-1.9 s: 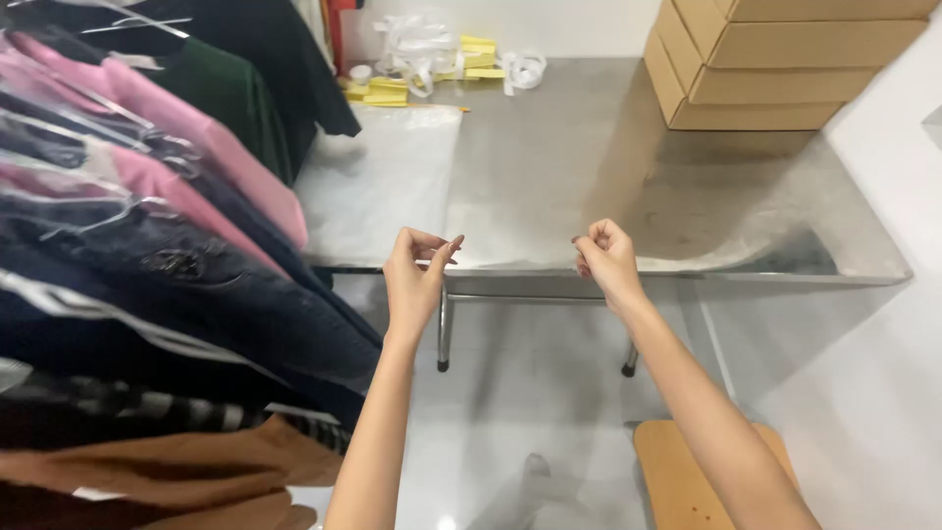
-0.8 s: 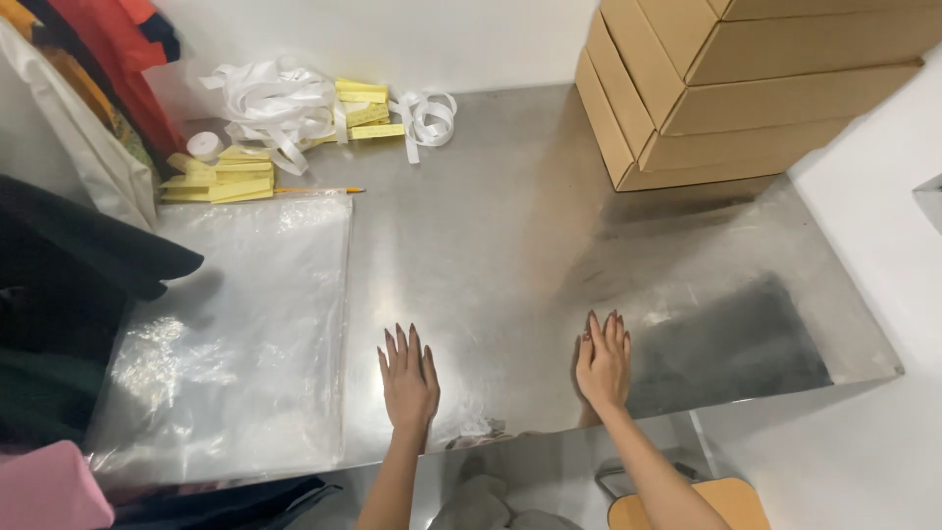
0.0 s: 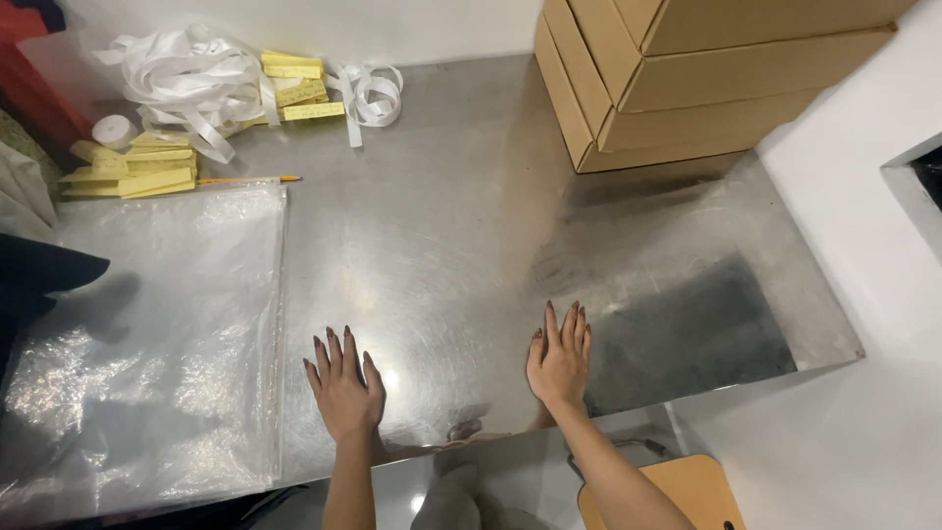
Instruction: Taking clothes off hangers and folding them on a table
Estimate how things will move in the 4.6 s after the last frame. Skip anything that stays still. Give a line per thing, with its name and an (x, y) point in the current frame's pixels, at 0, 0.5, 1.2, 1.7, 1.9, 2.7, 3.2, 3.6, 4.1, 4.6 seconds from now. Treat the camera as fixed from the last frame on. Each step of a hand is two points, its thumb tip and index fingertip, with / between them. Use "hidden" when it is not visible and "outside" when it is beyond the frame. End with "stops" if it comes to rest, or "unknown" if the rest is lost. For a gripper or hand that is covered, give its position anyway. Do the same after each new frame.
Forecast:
left hand: (364, 356)/(347, 329) (359, 352)/(344, 322) (388, 402)/(370, 374) outside outside unknown
right hand: (539, 333)/(549, 302) (538, 327)/(548, 298) (534, 367)/(543, 336) (591, 512)/(583, 516) outside unknown

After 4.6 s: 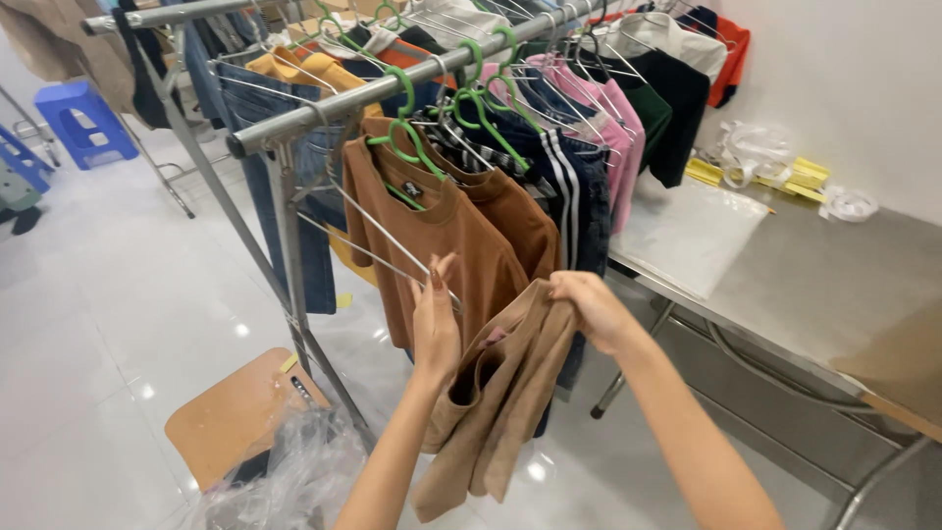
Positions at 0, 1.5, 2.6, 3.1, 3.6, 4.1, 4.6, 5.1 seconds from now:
tan patterned sweater: (493, 390) (755, 523) (818, 497) outside outside (804, 507) (710, 467) (779, 477)
left hand: (432, 282)/(456, 257) (807, 407)/(801, 410) (911, 389)/(902, 423) (816, 481)/(813, 482) (879, 500)/(833, 437) (845, 431)/(844, 367) (765, 373)/(736, 334) (767, 381)/(757, 391)
right hand: (557, 296)/(547, 294) outside outside outside outside outside outside/(916, 517) (923, 483)/(877, 469)

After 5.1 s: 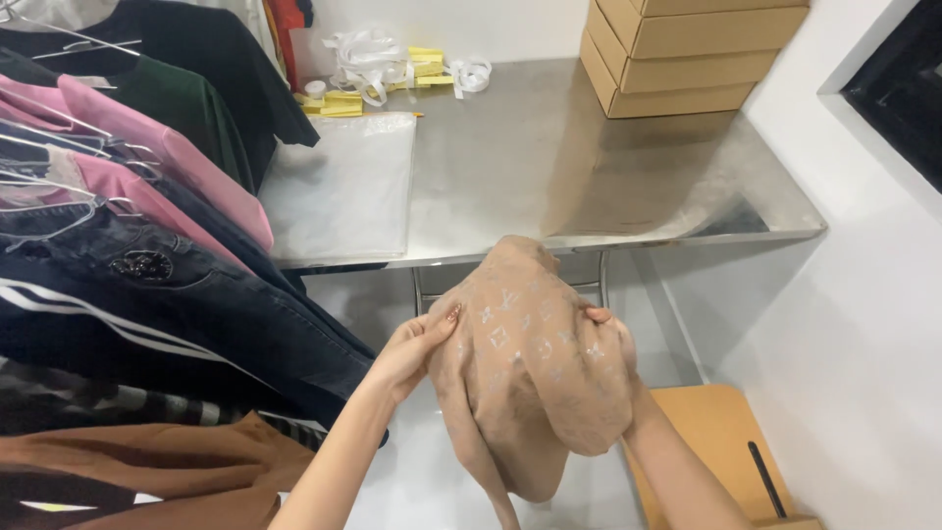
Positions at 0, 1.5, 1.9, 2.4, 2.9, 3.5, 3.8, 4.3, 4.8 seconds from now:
tan patterned sweater: (527, 361) (555, 281) (549, 307) (541, 314) (541, 316) (562, 279) (564, 287) (531, 284) (550, 264)
left hand: (458, 318)/(462, 324) (473, 224)/(463, 229) (530, 225)/(523, 248) (542, 276)/(520, 254) (552, 241)/(540, 220) (530, 250)/(522, 249) (541, 240)/(547, 250) (541, 221)/(525, 257) (574, 271)/(549, 259)
right hand: (594, 307)/(569, 313) (597, 213)/(581, 219) (556, 261)/(536, 242) (554, 278)/(563, 270) (574, 248)/(551, 269) (607, 234)/(579, 246) (568, 216)/(570, 237) (553, 249)/(561, 251) (561, 216)/(570, 236)

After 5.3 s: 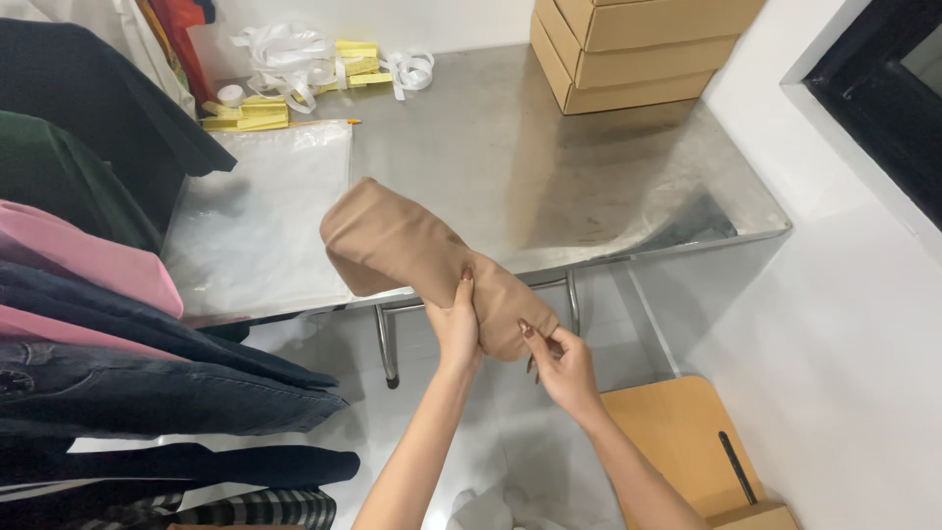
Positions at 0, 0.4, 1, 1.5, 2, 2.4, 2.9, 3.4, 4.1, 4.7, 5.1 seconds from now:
tan patterned sweater: (439, 272) (459, 282) (478, 321) (411, 237) (446, 132) (480, 83) (477, 57) stops
left hand: (469, 271)/(441, 258) (492, 315)/(454, 257) (437, 262)/(436, 263) (354, 205)/(390, 204) (380, 131)/(398, 130) (428, 99)/(428, 107) (435, 96)/(421, 96) (418, 101)/(414, 92) (401, 147)/(397, 149) (393, 282)/(380, 289) (272, 437)/(307, 428)
right hand: (524, 331)/(527, 353) (515, 290)/(533, 262) (503, 279)/(488, 295) (521, 225)/(501, 216) (503, 165)/(500, 168) (545, 80)/(546, 85) (530, 45)/(530, 23) (513, 92)/(514, 79) (583, 136)/(573, 127) (553, 259)/(541, 244) (428, 351)/(408, 339)

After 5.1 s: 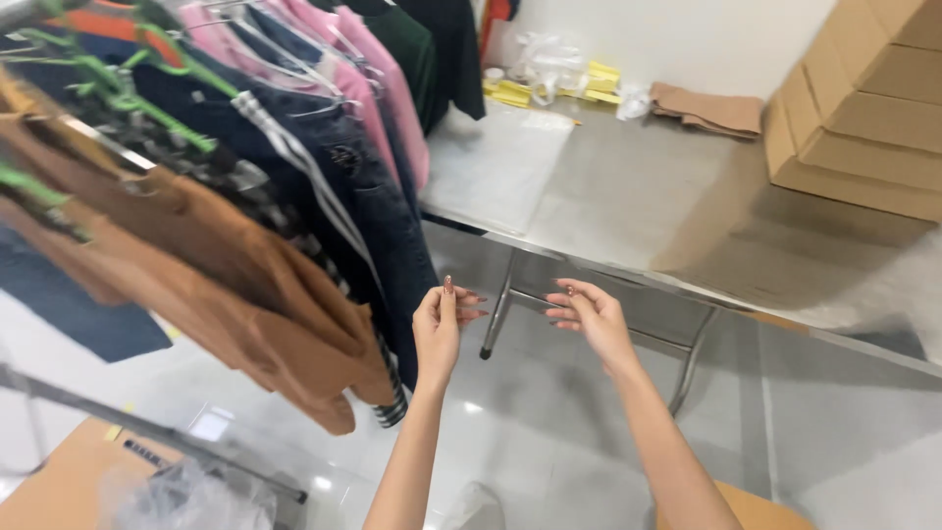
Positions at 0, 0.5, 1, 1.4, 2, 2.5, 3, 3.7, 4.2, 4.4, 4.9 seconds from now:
rust-brown sweatshirt: (199, 317) (199, 317) (193, 313) (204, 339) (214, 388) (424, 351) (682, 375) (668, 446) (636, 390) (620, 378) (670, 392)
green plastic hanger: (26, 184) (26, 184) (26, 184) (43, 184) outside (182, 297) stops
left hand: (450, 282)/(470, 294) (125, 263)/(115, 243) (132, 197)/(154, 208) (105, 179)/(141, 193) outside/(56, 151) (297, 333)/(272, 305) (555, 414)/(556, 402) (724, 348)/(713, 374) (683, 294)/(694, 310) (654, 289)/(642, 286) (593, 343)/(595, 340)
right hand: (573, 297)/(559, 281) (271, 243)/(256, 228) (168, 254)/(189, 260) (248, 298)/(274, 307) (276, 310)/(288, 330) (507, 239)/(483, 246) (857, 286)/(823, 277) (719, 391)/(695, 396) (685, 380)/(704, 333) (711, 342)/(699, 343) (773, 308)/(760, 311)

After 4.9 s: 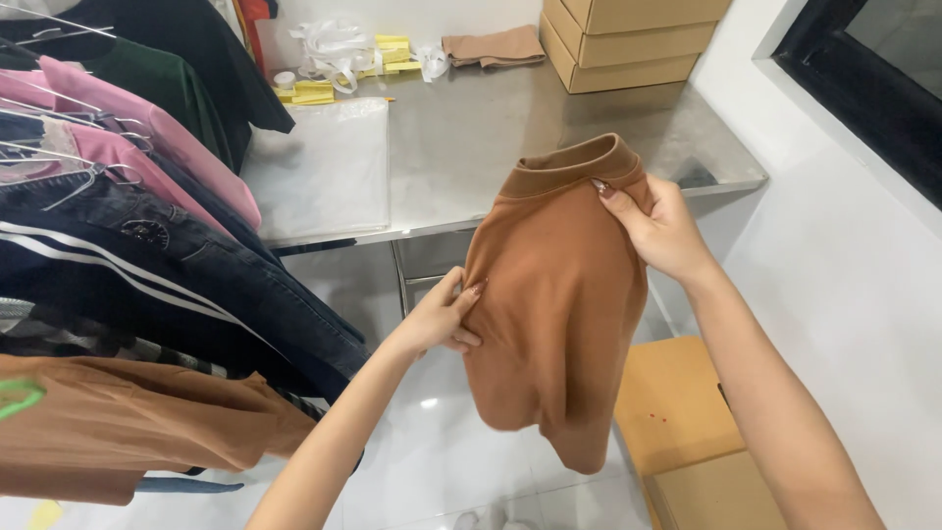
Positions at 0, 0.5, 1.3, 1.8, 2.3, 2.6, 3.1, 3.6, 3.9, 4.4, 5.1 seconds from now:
rust-brown sweatshirt: (556, 294) (567, 290) (513, 389) (564, 344) (547, 363) (525, 363) (482, 369) (516, 334) (516, 345) (499, 364) (527, 344)
left hand: (481, 286)/(482, 283) (508, 283)/(481, 258) (457, 274)/(410, 245) (511, 289)/(498, 296) (498, 302)/(495, 309) (487, 315)/(475, 301) (485, 295)/(485, 282) (508, 314)/(479, 294) (518, 332)/(528, 333) (544, 366)/(533, 362) (487, 285)/(468, 278)
right hand: (594, 186)/(586, 193) (651, 202)/(632, 208) (505, 313)/(511, 334) (546, 295)/(560, 321) (551, 296)/(544, 305) (521, 329)/(532, 324) (520, 312)/(524, 313) (536, 300)/(512, 303) (518, 303)/(513, 289) (527, 320)/(525, 316) (537, 308)/(525, 306)

